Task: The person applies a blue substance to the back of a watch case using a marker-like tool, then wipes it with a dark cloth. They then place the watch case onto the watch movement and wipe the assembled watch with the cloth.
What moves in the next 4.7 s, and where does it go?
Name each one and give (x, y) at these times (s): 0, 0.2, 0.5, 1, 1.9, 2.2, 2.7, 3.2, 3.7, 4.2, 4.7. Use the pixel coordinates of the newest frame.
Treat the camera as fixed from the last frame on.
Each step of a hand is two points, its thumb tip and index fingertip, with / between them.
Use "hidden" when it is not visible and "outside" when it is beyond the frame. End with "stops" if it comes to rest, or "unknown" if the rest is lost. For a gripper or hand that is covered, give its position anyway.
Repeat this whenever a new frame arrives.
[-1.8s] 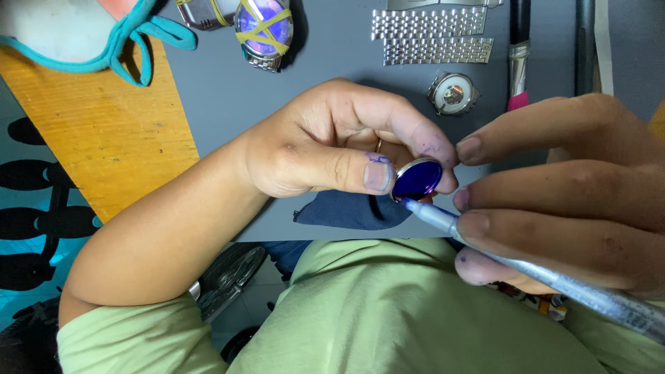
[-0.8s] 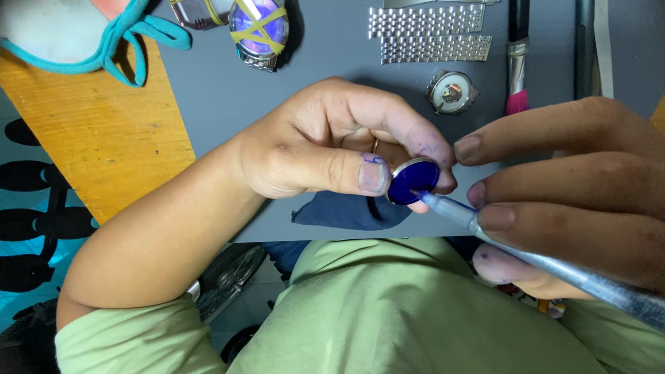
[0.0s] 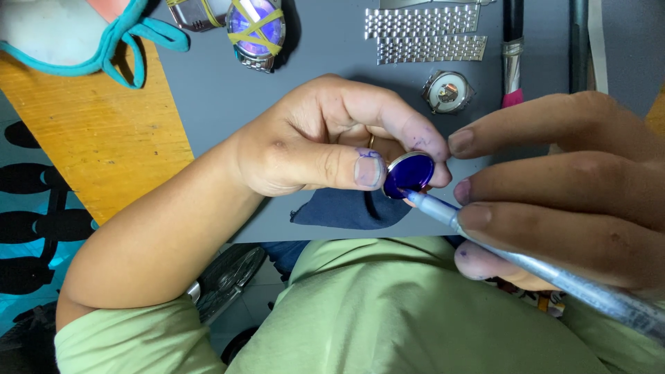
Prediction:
round watch case back with blue-inked side: (408, 176) (407, 176) (409, 176) (408, 176) (423, 138) (446, 146) (467, 139) (469, 134) (478, 115) stops
blue and silver marker: (538, 268) (549, 262) (552, 264) (564, 260) hidden hidden outside (622, 12) outside hidden hidden
blue marker cap: hidden hidden hidden hidden hidden hidden hidden outside outside (449, 90) (454, 76)
left hand: (375, 176)/(426, 154) (373, 179)/(427, 157) (377, 177)/(427, 157) (374, 178)/(424, 158) (396, 177)/(432, 105) (437, 171)/(481, 111) (446, 143)/(534, 94) (443, 155)/(541, 100) (438, 104)/(474, 48) (437, 113)/(463, 62) (427, 84)/(473, 31)
right hand: (462, 267)/(475, 238) (481, 270)/(500, 233) (473, 264)/(496, 232) (481, 249)/(511, 216) unknown

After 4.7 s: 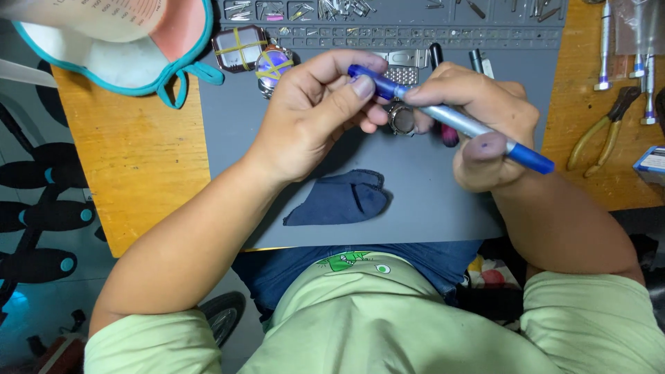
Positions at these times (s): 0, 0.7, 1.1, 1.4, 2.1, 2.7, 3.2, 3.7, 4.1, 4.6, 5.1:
round watch case back with blue-inked side: (404, 119) (404, 119) (404, 119) (404, 119) (402, 127) (403, 116) (399, 111) (395, 107) (406, 85) (414, 72) (401, 82)
blue and silver marker: (462, 124) (492, 110) (496, 86) (504, 59) stops
blue marker cap: (374, 82) (441, 49) (498, 45) (519, 23) stops
silver watch case with movement: (404, 121) (404, 121) (404, 121) (404, 121) (399, 130) (398, 119) (395, 112) (388, 107) (384, 105) (373, 133) (347, 112)
left hand: (362, 87)/(383, 66) (377, 133)/(371, 44) (370, 119)/(375, 92) (368, 121)/(367, 103) (375, 135)/(355, 120) (391, 145)/(406, 77) (391, 146)/(402, 77) (380, 135)/(399, 72) (371, 118)/(396, 70) (378, 148)/(385, 111) (352, 124)/(347, 88)
right hand: (491, 142)/(411, 96) (446, 95)/(454, 81) (506, 83)/(487, 51) (404, 148)/(391, 92) (408, 142)/(391, 96) (406, 136)/(409, 97) (407, 135)/(409, 96) (406, 125)/(404, 86) (428, 77)/(411, 62) (447, 59)/(421, 44) (431, 68)/(404, 55)

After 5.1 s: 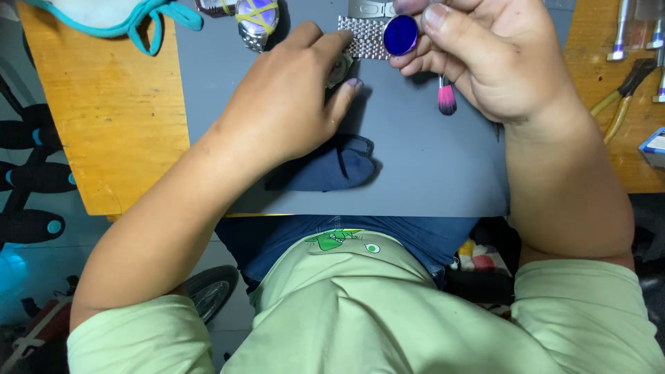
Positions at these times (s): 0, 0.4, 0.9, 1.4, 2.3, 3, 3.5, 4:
round watch case back with blue-inked side: (401, 35) (401, 34) (413, 27) (405, 59) (407, 63) hidden hidden hidden
dark navy cloth: (326, 167) (358, 173) (322, 163) (345, 83) (346, 96) (368, 97) (371, 97) (364, 54)
left hand: (345, 85)/(340, 41) (359, 197)/(365, 139) (328, 105)/(315, 140) (285, 19)/(331, 32) (289, 72)/(331, 45) (328, 71)/(364, 50) (374, 93)/(381, 69) (353, 7)/(369, 24)
right hand: (435, 18)/(406, 2) (433, 15)/outside (450, 8)/outside (441, 44)/(397, 21) (430, 56)/(399, 30) (413, 87)/(383, 49) (431, 93)/(384, 19) outside

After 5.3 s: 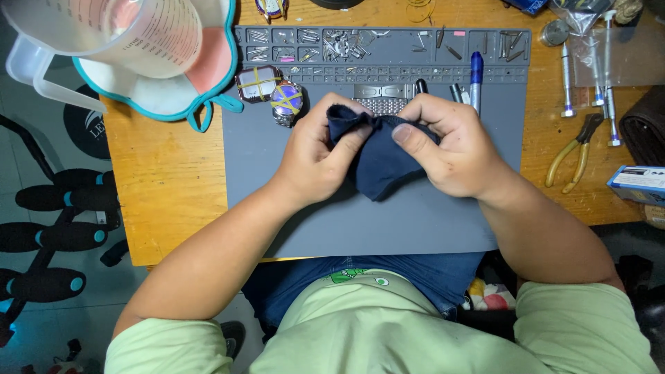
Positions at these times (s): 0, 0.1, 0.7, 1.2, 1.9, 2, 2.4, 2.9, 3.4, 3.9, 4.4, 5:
dark navy cloth: (380, 149) (382, 148) (374, 123) (371, 128) (368, 136) (371, 130) (382, 128) (372, 124) (384, 127) (401, 145) (430, 140) (434, 161)
left hand: (363, 127)/(368, 116) (368, 138)/(366, 120) (365, 135)/(364, 112) (362, 153)/(375, 124) (372, 152)/(366, 147) (371, 144)/(368, 141) (382, 157)/(376, 140) (368, 147)/(364, 141) (371, 150)/(365, 149) (370, 158)/(360, 90) (381, 208)/(401, 181) (384, 178)/(388, 174)
right hand: (395, 125)/(390, 138) (397, 118)/(392, 129) (389, 144)/(427, 151) (384, 154)/(395, 127) (391, 131)/(378, 137) (397, 131)/(379, 120) (417, 125)/(412, 131) (389, 143)/(379, 134) (419, 127)/(394, 119) (434, 132)/(429, 120) (464, 96)/(461, 81) (443, 114)/(424, 127)

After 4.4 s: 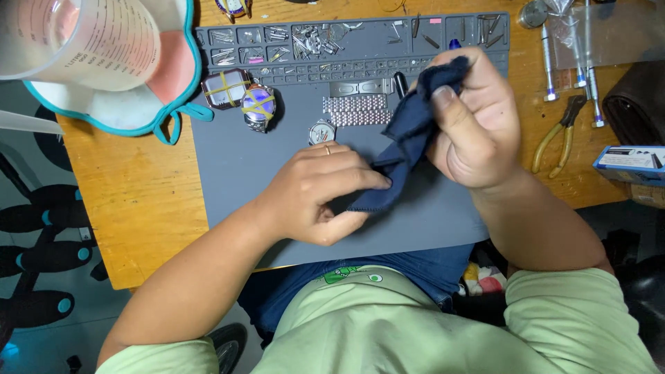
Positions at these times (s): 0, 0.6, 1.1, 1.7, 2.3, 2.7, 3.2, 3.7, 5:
dark navy cloth: (405, 140) (412, 162) (405, 159) (407, 155) (396, 170) (404, 177) (396, 174) (399, 170) (384, 160)
left hand: (361, 213)/(379, 185) (361, 183)/(365, 178) (353, 173)/(356, 168) (351, 156)/(356, 161) (345, 144)/(353, 141) (344, 143)/(353, 140) (344, 144)/(353, 144) (344, 147)/(353, 144) (337, 148)/(337, 120)
right hand: (438, 93)/(434, 77) (417, 113)/(400, 127) (406, 119)/(391, 140) (411, 94)/(391, 131) (385, 122)/(378, 146) (394, 131)/(383, 157) (393, 129)/(373, 142) (381, 125)/(385, 146) (389, 136)/(373, 98)

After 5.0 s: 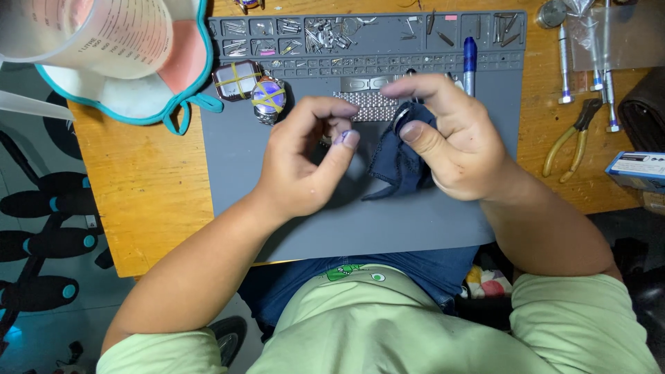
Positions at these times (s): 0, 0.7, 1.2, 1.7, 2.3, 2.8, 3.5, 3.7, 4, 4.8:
round watch case back with blue-inked side: (402, 114) (385, 128) (378, 129) hidden hidden (365, 131) (381, 130) hidden hidden hidden
dark navy cloth: (398, 154) (378, 141) (380, 154) (380, 155) (380, 157) (371, 156) (379, 141) (377, 144) (372, 151) (373, 155)
left hand: (351, 140)/(352, 111) (337, 124)/(342, 121) (362, 151)/(362, 124) (359, 154)/(365, 135) (369, 160)/(365, 151) (355, 153)/(347, 143) (358, 145)/(359, 135) (366, 152)/(367, 142) (366, 156)/(363, 140) (367, 153)/(365, 153)
right hand: (404, 130)/(390, 90) (392, 139)/(402, 90) (389, 146)/(414, 113) (386, 147)/(388, 137) (388, 152)/(393, 139) (388, 150)/(382, 125) (393, 128)/(384, 119) (386, 138)/(392, 130) (385, 143)/(380, 130) (383, 144)/(387, 134)

